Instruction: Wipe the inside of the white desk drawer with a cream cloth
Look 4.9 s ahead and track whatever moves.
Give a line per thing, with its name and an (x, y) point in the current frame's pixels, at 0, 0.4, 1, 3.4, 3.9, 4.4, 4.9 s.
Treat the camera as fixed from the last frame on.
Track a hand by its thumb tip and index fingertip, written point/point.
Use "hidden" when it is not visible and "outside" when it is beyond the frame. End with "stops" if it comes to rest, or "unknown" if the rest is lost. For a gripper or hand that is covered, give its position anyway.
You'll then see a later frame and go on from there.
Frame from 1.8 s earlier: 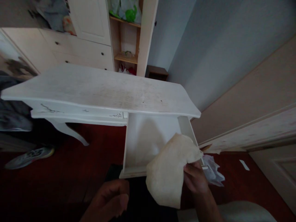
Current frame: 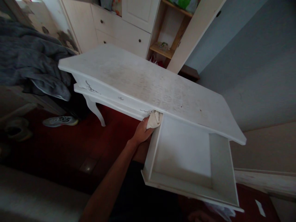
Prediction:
cream cloth: (154, 120) (146, 143) (148, 153) hidden (132, 168) (134, 167) (137, 167)
white desk drawer: (191, 160) (191, 160) (191, 160) (200, 155) (197, 141) (193, 131) (195, 130)
left hand: (154, 127)/(154, 115) (149, 152)/(147, 138) (145, 157)/(146, 147) unknown

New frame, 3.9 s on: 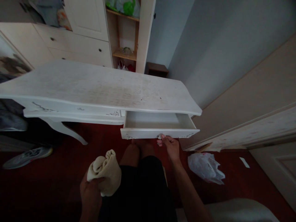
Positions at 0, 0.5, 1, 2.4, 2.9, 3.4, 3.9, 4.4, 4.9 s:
cream cloth: (106, 173) (107, 171) (111, 170) (149, 146) (149, 127) (158, 132) (157, 127) (167, 137) (162, 125)
white desk drawer: (159, 125) (156, 119) stops
left hand: (104, 173)/(97, 167) (105, 173)/(99, 164) (108, 171)/(104, 162) (146, 147)/(143, 137) (140, 145)/(139, 142) (138, 150)/(137, 152) (139, 152)/(138, 153) (140, 156)/(142, 155) (141, 156)/(142, 156)
right hand: (161, 134)/(159, 138) (158, 116)/(156, 122) (156, 121)/(152, 127) (147, 149)/(156, 129) (151, 131)/(152, 118) (161, 134)/(161, 121) (160, 129)/(155, 118) (167, 135)/(162, 126) (167, 131)/(163, 122)

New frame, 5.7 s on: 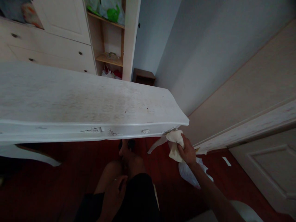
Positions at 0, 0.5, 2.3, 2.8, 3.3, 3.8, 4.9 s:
cream cloth: (175, 143) (159, 142) (102, 159) (102, 148) (100, 154) (112, 160) (140, 102)
left hand: (124, 180)/(128, 178) (125, 181)/(129, 179) (125, 186)/(131, 183) (125, 186)/(131, 185) (125, 187)/(131, 185) (124, 186)/(131, 186) (117, 148)/(121, 148)
right hand: (179, 143)/(181, 133) (161, 140)/(167, 132) (107, 150)/(112, 133) (107, 151)/(104, 136) (106, 157)/(97, 145) (111, 159)/(106, 146) (146, 108)/(142, 96)

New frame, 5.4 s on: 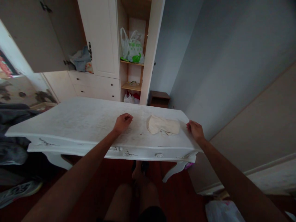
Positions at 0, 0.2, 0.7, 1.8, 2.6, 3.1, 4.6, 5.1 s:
right hand: (189, 119)/(187, 125) (188, 122)/(187, 128) (187, 122)/(185, 128) (175, 150)/(176, 136) (195, 128)/(197, 134) stops

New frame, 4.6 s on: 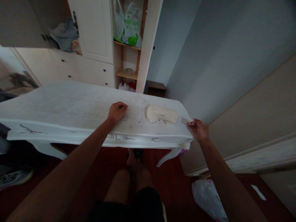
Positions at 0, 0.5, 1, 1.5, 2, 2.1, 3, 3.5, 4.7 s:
left hand: (125, 107)/(127, 108) (125, 108)/(127, 107) (125, 107)/(127, 108) (125, 108)/(127, 107) (125, 108)/(127, 108) (125, 108)/(127, 108) (125, 106)/(127, 107) (126, 133)/(129, 132) (158, 151)/(163, 155)
right hand: (193, 117)/(194, 123) (193, 118)/(194, 124) (192, 118)/(193, 124) (192, 118)/(192, 125) (191, 119)/(190, 125) (191, 119)/(190, 125) (191, 120)/(191, 126) (189, 118)/(190, 124) (189, 119)/(188, 126)

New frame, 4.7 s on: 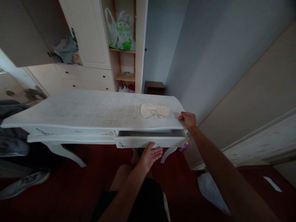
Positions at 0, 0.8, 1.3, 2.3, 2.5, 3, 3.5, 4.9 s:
cream cloth: (155, 110) (155, 110) (155, 110) (155, 110) (155, 110) (156, 109) hidden (154, 136)
white desk drawer: (152, 138) (156, 158) (156, 162) stops
left hand: (154, 143)/(159, 146) (163, 186)/(162, 190) (164, 192)/(167, 197) (162, 167)/(165, 170) (147, 115)/(149, 106) (147, 114)/(148, 105) unknown

